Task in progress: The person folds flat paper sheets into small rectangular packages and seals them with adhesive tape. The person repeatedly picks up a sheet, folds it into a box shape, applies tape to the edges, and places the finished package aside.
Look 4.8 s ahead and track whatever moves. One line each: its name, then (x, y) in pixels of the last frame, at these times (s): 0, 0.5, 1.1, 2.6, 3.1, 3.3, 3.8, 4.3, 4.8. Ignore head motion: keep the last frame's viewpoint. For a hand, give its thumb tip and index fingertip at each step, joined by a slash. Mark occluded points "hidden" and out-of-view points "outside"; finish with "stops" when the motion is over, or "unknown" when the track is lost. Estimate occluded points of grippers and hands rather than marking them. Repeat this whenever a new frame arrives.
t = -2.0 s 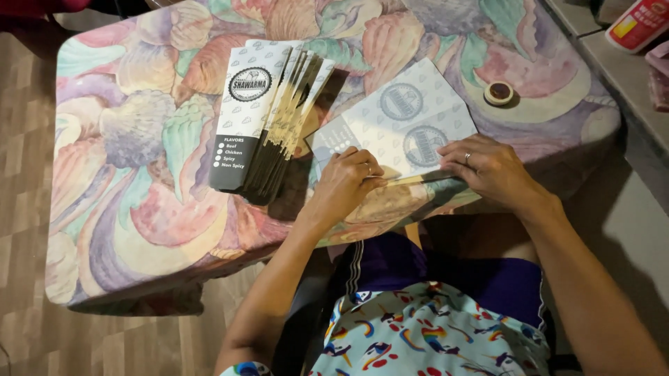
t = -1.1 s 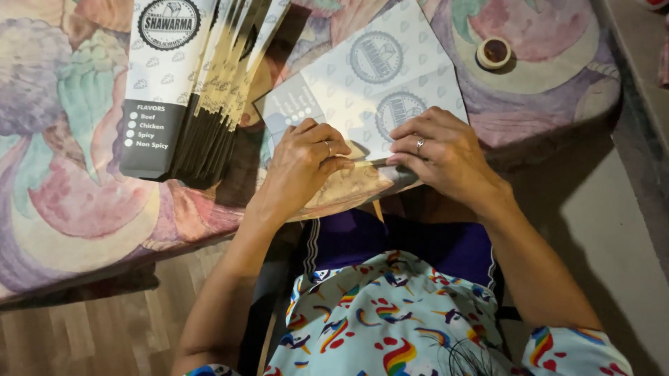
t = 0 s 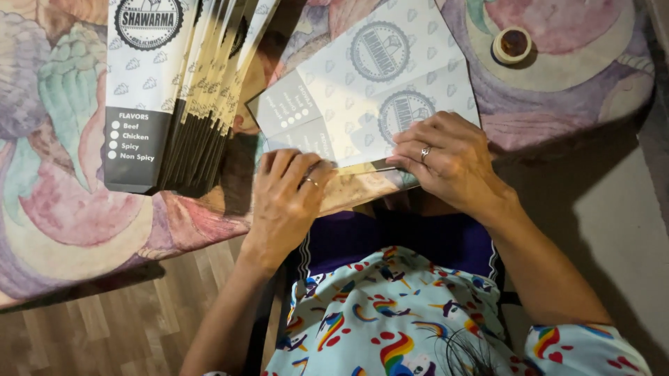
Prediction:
left hand: (335, 171)/(330, 167) (326, 174)/(323, 169) (290, 174)/(288, 168) (289, 160)/(279, 171) (291, 158)/(278, 171) (288, 158)/(275, 162) (311, 194)/(312, 171) (361, 220)/(347, 162) (349, 234)/(367, 154)
right hand: (386, 153)/(396, 156) (351, 162)/(353, 164) (353, 157)/(353, 165) (350, 155)/(354, 155) (354, 154)/(358, 155) (355, 155)/(359, 154) (356, 154)/(367, 154) (389, 150)/(393, 150) (392, 157)/(404, 150)

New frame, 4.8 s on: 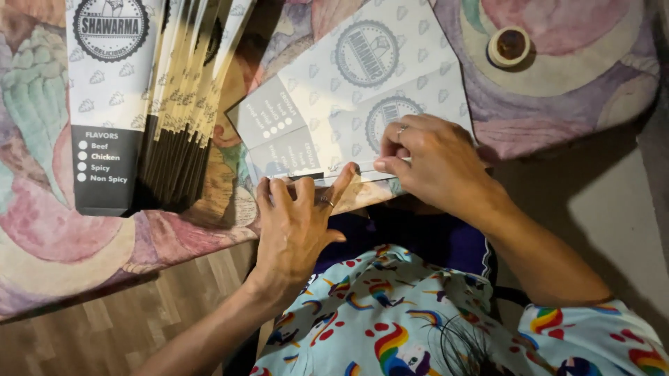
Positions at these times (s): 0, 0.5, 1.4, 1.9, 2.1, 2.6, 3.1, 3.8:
small round white jar with brown top: (509, 46) (509, 46) (509, 46) (509, 46) (509, 46) (386, 173) (389, 170) hidden
left hand: (339, 241)/(353, 164) (343, 213)/(378, 168) (346, 214)/(384, 167) (297, 191)/(374, 166) (326, 195)/(372, 168) (330, 201)/(370, 167) (313, 197)/(371, 168) (307, 192)/(367, 166)
right hand: (380, 166)/(392, 159) (409, 160)/(415, 156) (431, 153)/(442, 149) (459, 147)/(464, 140) (492, 110)/(491, 100) (383, 185)/(382, 173) (398, 180)/(394, 168) (439, 172)/(435, 167)

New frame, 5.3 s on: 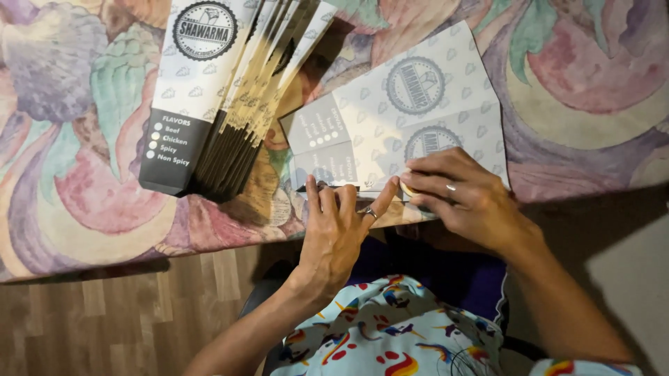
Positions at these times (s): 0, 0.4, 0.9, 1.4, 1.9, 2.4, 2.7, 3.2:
small round white jar with brown top: (413, 185) (416, 186) (454, 180) (409, 185) (365, 190) (342, 183) (352, 186) (370, 191)
left hand: (352, 209)/(393, 177) (338, 202)/(400, 181) (335, 197)/(367, 187) (367, 219)/(368, 185) (377, 235)/(356, 178) (369, 200)/(363, 179) (349, 201)/(351, 187) (372, 204)/(372, 188)
right hand: (408, 196)/(404, 183) (418, 200)/(416, 184) (442, 197)/(441, 184) (403, 196)/(400, 185) (365, 201)/(363, 153) (387, 197)/(386, 183) (389, 195)/(387, 188) (395, 193)/(393, 187)

